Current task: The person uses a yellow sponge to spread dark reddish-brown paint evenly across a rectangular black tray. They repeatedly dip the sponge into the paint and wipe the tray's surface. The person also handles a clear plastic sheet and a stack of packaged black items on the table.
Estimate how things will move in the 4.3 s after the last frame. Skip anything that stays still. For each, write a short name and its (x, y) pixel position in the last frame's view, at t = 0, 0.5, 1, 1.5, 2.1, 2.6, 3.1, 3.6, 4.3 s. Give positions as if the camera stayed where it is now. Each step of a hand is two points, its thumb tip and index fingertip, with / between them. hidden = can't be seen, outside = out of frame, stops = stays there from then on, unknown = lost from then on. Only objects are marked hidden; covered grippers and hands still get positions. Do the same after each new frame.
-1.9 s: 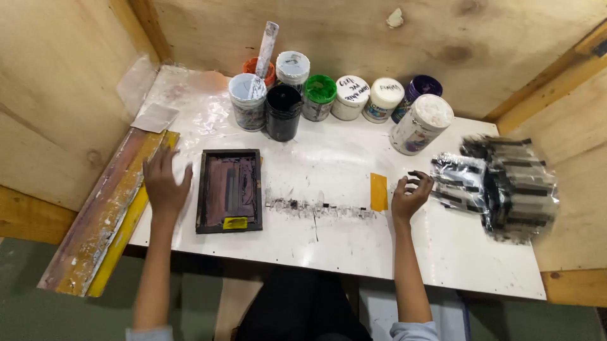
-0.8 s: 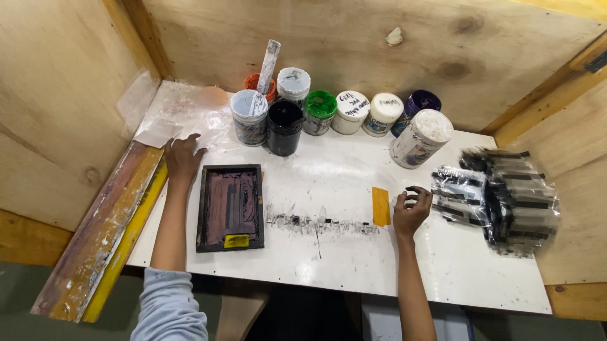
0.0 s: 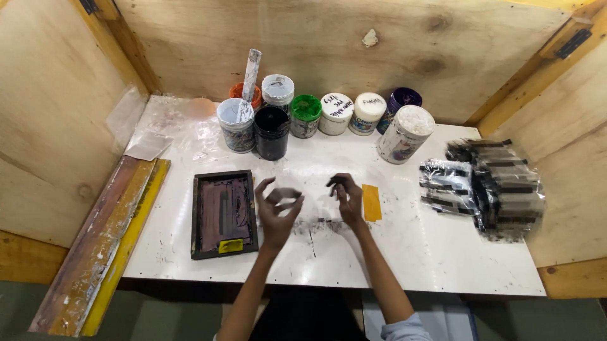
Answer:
clear plastic sheet: (290, 197) (311, 197) (320, 198) (320, 197) (321, 198) (321, 203) (316, 202) (312, 202) (309, 203)
left hand: (305, 201)/(275, 179) (307, 189)/(288, 186) (306, 192)/(303, 191) (302, 190)/(291, 185) (295, 191)/(283, 181) (312, 206)/(315, 200) (312, 209)/(314, 203) (311, 209)/(314, 203) (218, 254)/(193, 240)
right hand: (339, 183)/(331, 180) (323, 194)/(330, 180) (350, 182)/(360, 173) (349, 184)/(351, 176) (352, 182)/(357, 174) (340, 190)/(345, 174) (323, 199)/(321, 182) stops

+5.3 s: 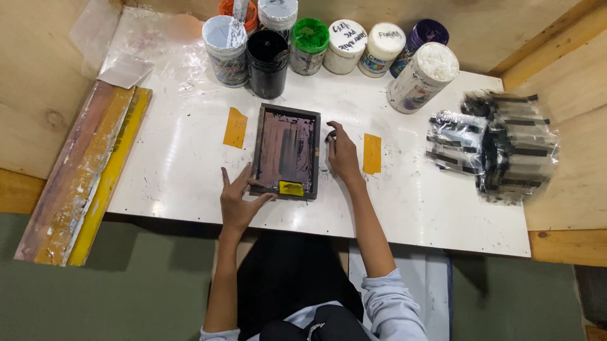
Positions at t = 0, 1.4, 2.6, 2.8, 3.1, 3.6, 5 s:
black paint stirring stick: (279, 55) (279, 55) (279, 55) (277, 55) (295, 54) (308, 65) (328, 133)
left hand: (275, 194)/(260, 188) (283, 191)/(268, 185) (286, 194)/(269, 187) (287, 194)/(268, 182) (285, 193)/(269, 185) (287, 195)/(269, 177) (289, 197)/(261, 161)
right hand: (331, 140)/(328, 123) (334, 135)/(332, 121) (285, 64)/(273, 34) (278, 52)/(278, 44) (306, 59)/(307, 49) (339, 77)/(344, 74) (361, 151)/(363, 152)

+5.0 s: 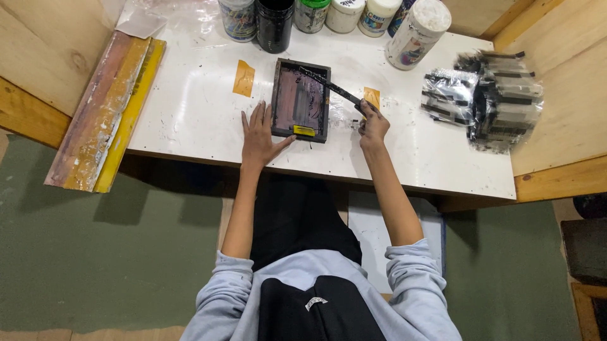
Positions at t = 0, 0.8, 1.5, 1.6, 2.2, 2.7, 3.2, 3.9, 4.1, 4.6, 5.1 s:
small yellow squeegee: (304, 131) (304, 131) (304, 131) (304, 131) (303, 131) (305, 120) (305, 73) (298, 81) (297, 87) (293, 105) (291, 111)
black paint stirring stick: (332, 87) (341, 82) (309, 3) (286, 3) stops
left hand: (297, 138)/(271, 105) (297, 138)/(271, 105) (299, 140)/(271, 100) (298, 139)/(272, 99) (273, 106)/(257, 79) (286, 114)/(271, 78) (296, 132)/(278, 81) stops
right hand: (362, 102)/(364, 104) (374, 92)/(375, 94) outside outside (302, 138)/(300, 125) (305, 124)/(303, 115) (307, 77)/(308, 72) (303, 84)/(300, 83) (303, 90)/(299, 86) (300, 111)/(295, 104) (299, 117)/(292, 110)

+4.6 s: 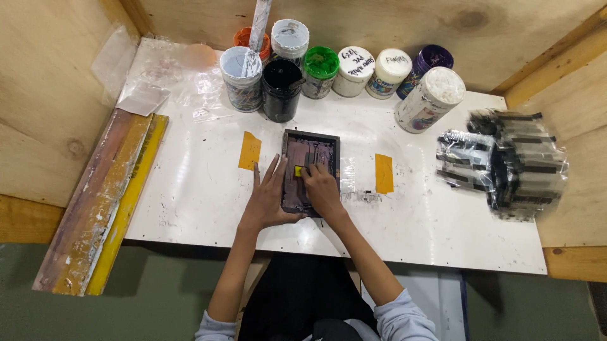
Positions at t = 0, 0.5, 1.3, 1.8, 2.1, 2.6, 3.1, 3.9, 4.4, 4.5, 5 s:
small yellow squeegee: (301, 171) (299, 181) (299, 185) (298, 196) (305, 180) (306, 142) (304, 161) (297, 193) (328, 153) (326, 156) (335, 150)
left hand: (308, 216)/(290, 159) (307, 216)/(289, 160) (303, 215)/(288, 158) (305, 216)/(287, 159) (304, 216)/(285, 158) (306, 216)/(285, 158) (306, 216)/(286, 157) (304, 217)/(285, 160) (304, 217)/(287, 178) (305, 217)/(286, 181) (307, 212)/(289, 190)
right hand: (308, 179)/(303, 172) (308, 188)/(301, 181) (308, 194)/(301, 185) (305, 205)/(299, 194) (311, 187)/(309, 181) (311, 145)/(310, 143) (312, 169)/(306, 161) (305, 197)/(300, 195) (328, 153)/(330, 148) (326, 156)/(329, 151) (338, 149)/(336, 146)

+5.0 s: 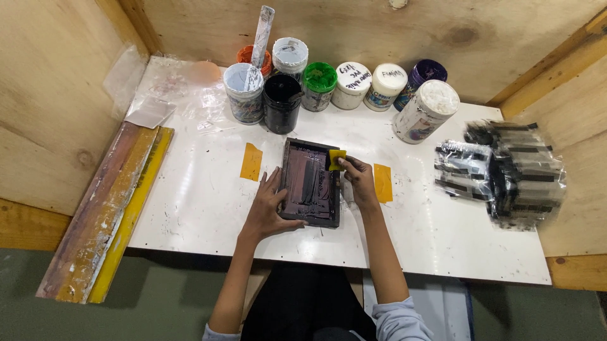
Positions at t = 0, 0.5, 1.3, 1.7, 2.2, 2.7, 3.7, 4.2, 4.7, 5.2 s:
black rectangular screen-printing frame: (310, 182) (279, 182) (332, 177) stops
small yellow squeegee: (336, 160) (355, 151) (372, 151) (351, 154) (335, 162) (330, 199) (328, 192) (328, 173) (329, 159) (329, 153)
left hand: (308, 221)/(291, 199) (278, 227)/(252, 215) (330, 217)/(310, 193) (331, 220)/(312, 196) (330, 221)/(311, 196) (331, 221)/(314, 183) (331, 219)/(311, 173) stops
right hand: (338, 159)/(337, 156) (360, 154)/(356, 151) (375, 152)/(375, 149) (350, 155)/(353, 151) (338, 164)/(342, 160) (336, 200)/(337, 192) (330, 193)/(332, 185) (330, 175)/(333, 168) (331, 159)/(335, 153) (331, 153)/(335, 146)

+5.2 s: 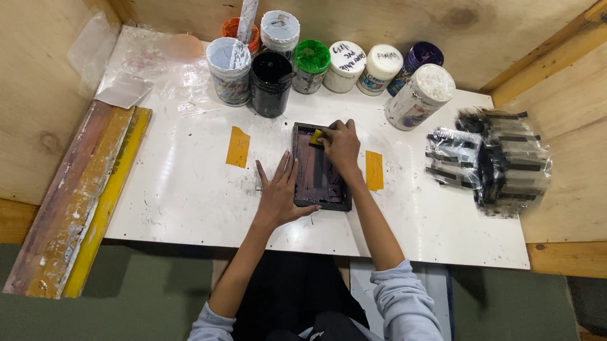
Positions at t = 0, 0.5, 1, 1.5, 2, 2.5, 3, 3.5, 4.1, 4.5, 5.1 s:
black rectangular screen-printing frame: (322, 166) (322, 167) (321, 166) (320, 165) (319, 165) (319, 167) (319, 167) (319, 167) (319, 167) (336, 154) (350, 152)
small yellow squeegee: (318, 138) (320, 133) (316, 145) (313, 169) (310, 189) (342, 141) (340, 143) (341, 144) (342, 146) (354, 141) (371, 135)
left hand: (319, 207)/(299, 160) (320, 207)/(299, 160) (319, 206)/(298, 160) (318, 206)/(298, 161) (316, 206)/(298, 159) (286, 159)/(285, 146) (285, 161)/(288, 153) (286, 163)/(289, 154) (286, 163)/(289, 157) (284, 162)/(286, 155) (275, 158)/(270, 146)
right hand: (320, 139)/(324, 132) (322, 135)/(324, 128) (323, 147)/(318, 143) (323, 172)/(315, 168) (317, 194)/(311, 189) (340, 138)/(345, 137) (338, 143)/(345, 141) (340, 142)/(346, 136) (340, 162)/(342, 143) (354, 156)/(358, 136) (373, 151)/(379, 131)

